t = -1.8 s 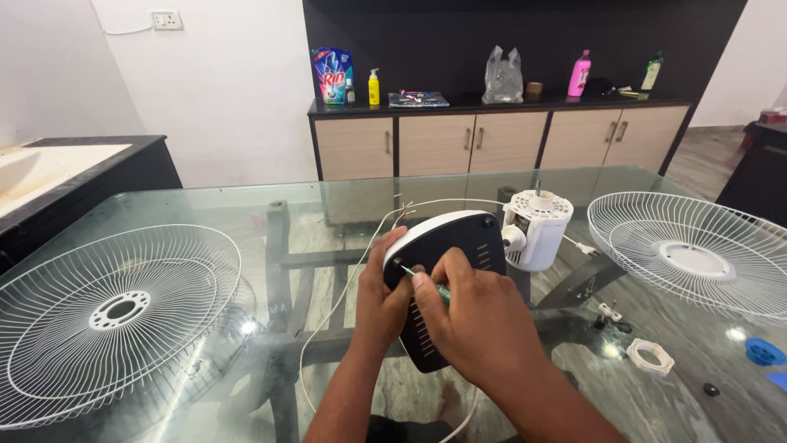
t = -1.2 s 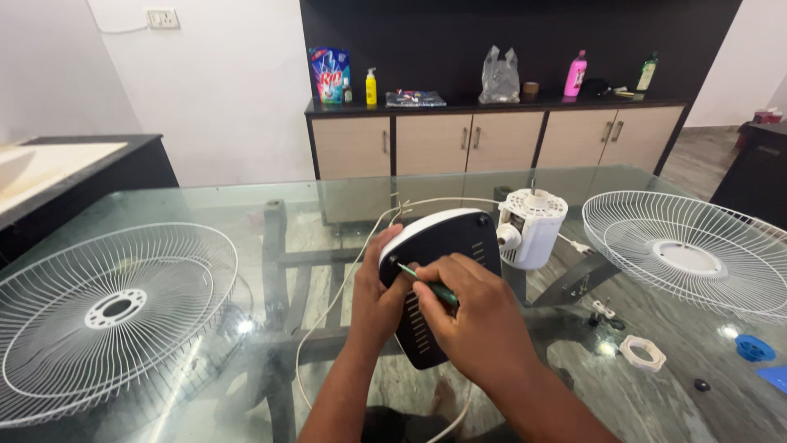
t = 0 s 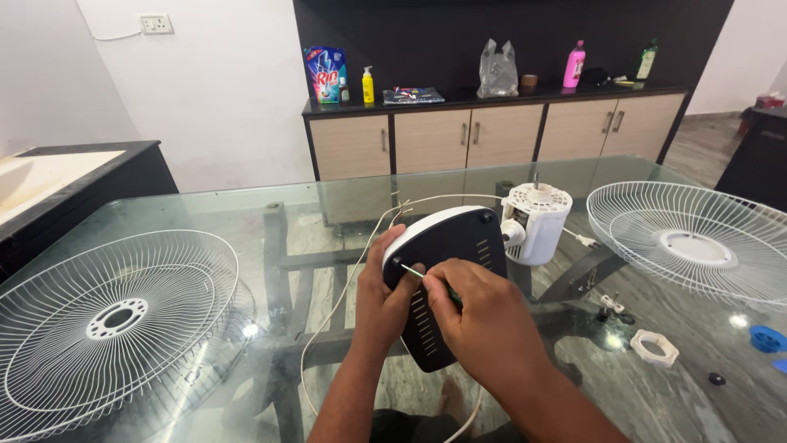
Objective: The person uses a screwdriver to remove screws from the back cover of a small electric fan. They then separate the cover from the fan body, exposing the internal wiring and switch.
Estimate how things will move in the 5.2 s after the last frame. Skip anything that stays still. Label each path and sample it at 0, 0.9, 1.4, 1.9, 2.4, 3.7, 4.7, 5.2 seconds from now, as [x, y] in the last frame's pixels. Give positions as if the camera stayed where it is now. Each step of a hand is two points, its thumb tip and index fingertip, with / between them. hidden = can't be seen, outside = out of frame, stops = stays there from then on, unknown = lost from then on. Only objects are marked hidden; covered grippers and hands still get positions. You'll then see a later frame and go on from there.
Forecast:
right hand: [426, 282]/[433, 276] [427, 285]/[442, 285] [421, 291]/[437, 271] [426, 291]/[440, 284] [429, 279]/[446, 298] [428, 292]/[438, 278] [434, 282]/[439, 273] [436, 285]/[444, 288]

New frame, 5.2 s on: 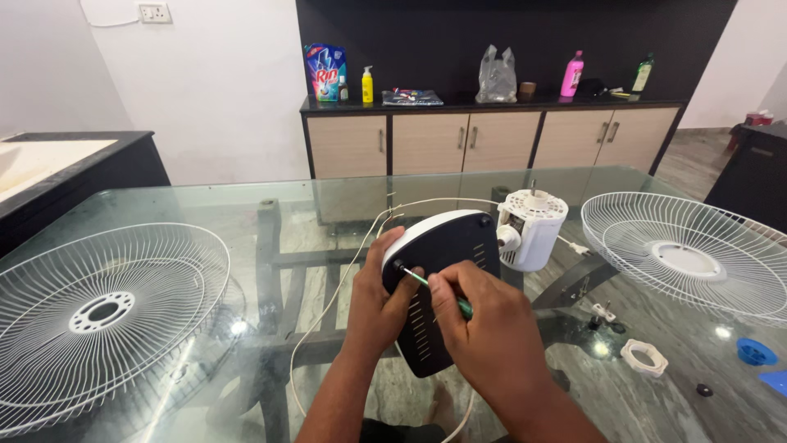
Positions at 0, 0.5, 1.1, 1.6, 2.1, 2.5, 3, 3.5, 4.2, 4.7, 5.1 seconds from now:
green-handled screwdriver: [445, 294] [443, 296] [446, 292] [452, 298] [489, 294] [505, 302] [502, 307] [537, 336] [567, 360] [641, 363] [651, 347]
small black rubber foot with screw: [398, 265] [397, 263] [402, 265] [404, 264] [407, 265] [402, 271] [399, 271] [512, 351] [542, 367] [611, 362] [621, 356]
left hand: [416, 271]/[400, 231] [417, 269]/[399, 227] [423, 268]/[398, 223] [414, 261]/[415, 232] [418, 264]/[421, 239] [415, 264]/[417, 257] [434, 267]/[409, 260] [521, 368]/[502, 355] [532, 372]/[547, 350] [609, 361]/[605, 350] [614, 349]/[612, 345]
right hand: [435, 284]/[442, 289] [424, 289]/[439, 283] [438, 302]/[438, 287] [443, 308]/[445, 295] [481, 300]/[482, 284] [504, 311]/[504, 294] [498, 313]/[498, 293] [527, 351]/[518, 335] [547, 369]/[549, 365] [621, 363]/[616, 357] [636, 361]/[629, 346]

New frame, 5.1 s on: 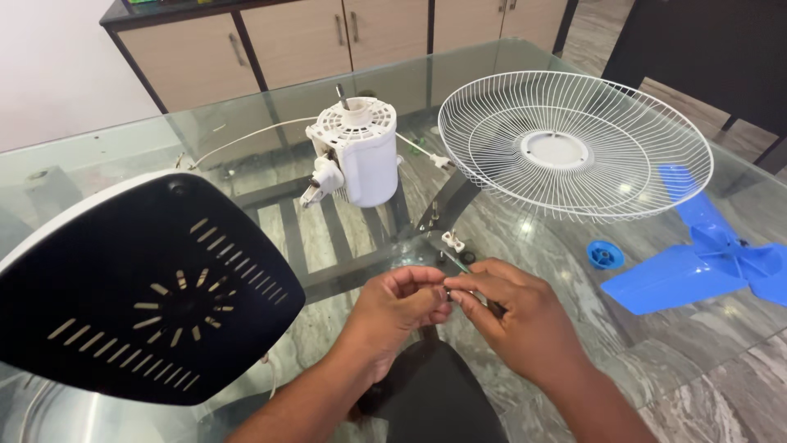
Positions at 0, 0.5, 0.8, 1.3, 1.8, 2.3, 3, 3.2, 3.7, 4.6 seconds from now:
black and white fan base: [148, 289] [148, 289] [148, 289] [118, 337] [147, 313] [125, 304] [120, 315] [119, 314] [120, 317] [175, 311]
green-handled screwdriver: [475, 278] [499, 274] [485, 251] [410, 245] [133, 176] [118, 189] [131, 218] [126, 208] [126, 214] [31, 307]
small black rubber foot with screw: [448, 294] [455, 269] hidden hidden hidden hidden hidden hidden hidden hidden
left hand: [440, 288]/[444, 279] [443, 272]/[440, 262] [400, 291]/[387, 245] [113, 210]/[84, 174] [128, 210]/[138, 200] [82, 194]/[100, 191] [61, 203]/[102, 196] [54, 200]/[98, 199] [51, 205]/[104, 207] [72, 320]/[82, 270]
right hand: [458, 299]/[453, 281] [466, 276]/[470, 260] [471, 271]/[475, 262] [394, 272]/[404, 196] [129, 203]/[135, 159] [85, 209]/[122, 176] [117, 238]/[130, 202] [101, 228]/[131, 194] [99, 228]/[134, 203] [7, 336]/[33, 288]

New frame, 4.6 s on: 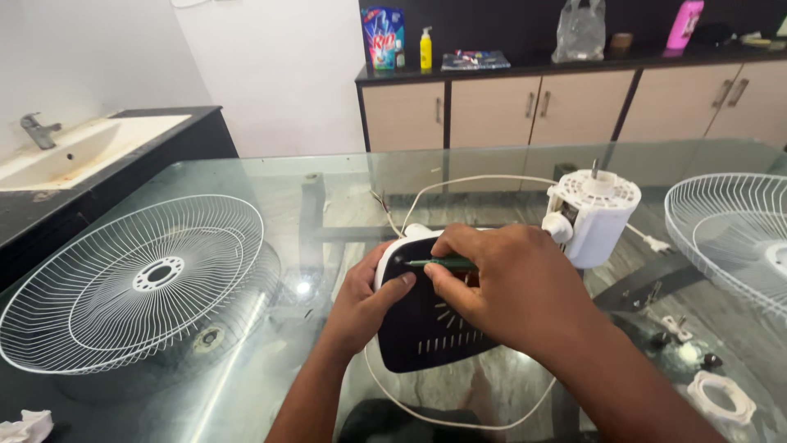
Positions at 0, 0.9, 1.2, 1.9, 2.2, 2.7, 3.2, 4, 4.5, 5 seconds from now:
black and white fan base: [445, 299] [451, 287] [455, 290] [459, 288] stops
green-handled screwdriver: [445, 262] [434, 310] [438, 310] [439, 302] [440, 304] [440, 307] [449, 304] stops
left hand: [410, 280]/[414, 250] [404, 288]/[408, 245] [413, 291]/[410, 247] [421, 290]/[415, 246] stops
right hand: [434, 275]/[444, 252] [418, 306]/[431, 303] [420, 301]/[435, 309] [425, 307]/[438, 297] [426, 307]/[437, 294] [425, 312]/[432, 298] [429, 302]/[448, 305] [434, 294]/[452, 299] [436, 294]/[452, 299] [432, 307]/[438, 294]

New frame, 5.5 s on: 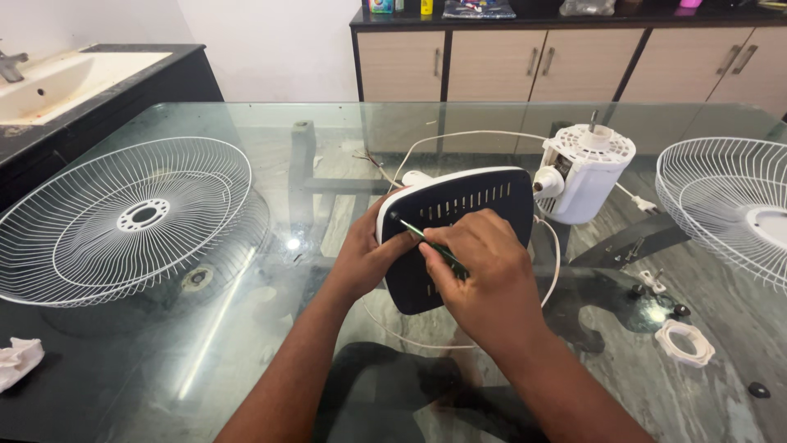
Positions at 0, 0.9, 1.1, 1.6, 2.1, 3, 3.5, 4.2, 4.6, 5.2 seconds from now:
right hand: [424, 250]/[430, 233] [432, 241]/[429, 241] [438, 242]/[444, 239] [426, 256]/[426, 240] [428, 254]/[436, 243] [425, 251]/[435, 238] [429, 249]/[444, 247] [420, 254]/[435, 247] [419, 254]/[434, 227] [420, 254]/[437, 233]

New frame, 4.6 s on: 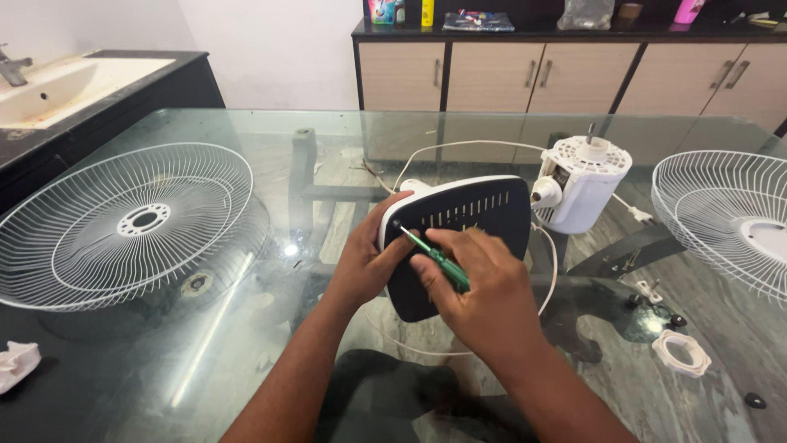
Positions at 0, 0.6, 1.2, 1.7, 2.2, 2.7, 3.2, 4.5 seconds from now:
right hand: [419, 264]/[434, 238] [420, 264]/[437, 244] [422, 269]/[424, 250] [421, 277]/[417, 258] [427, 273]/[426, 258] stops

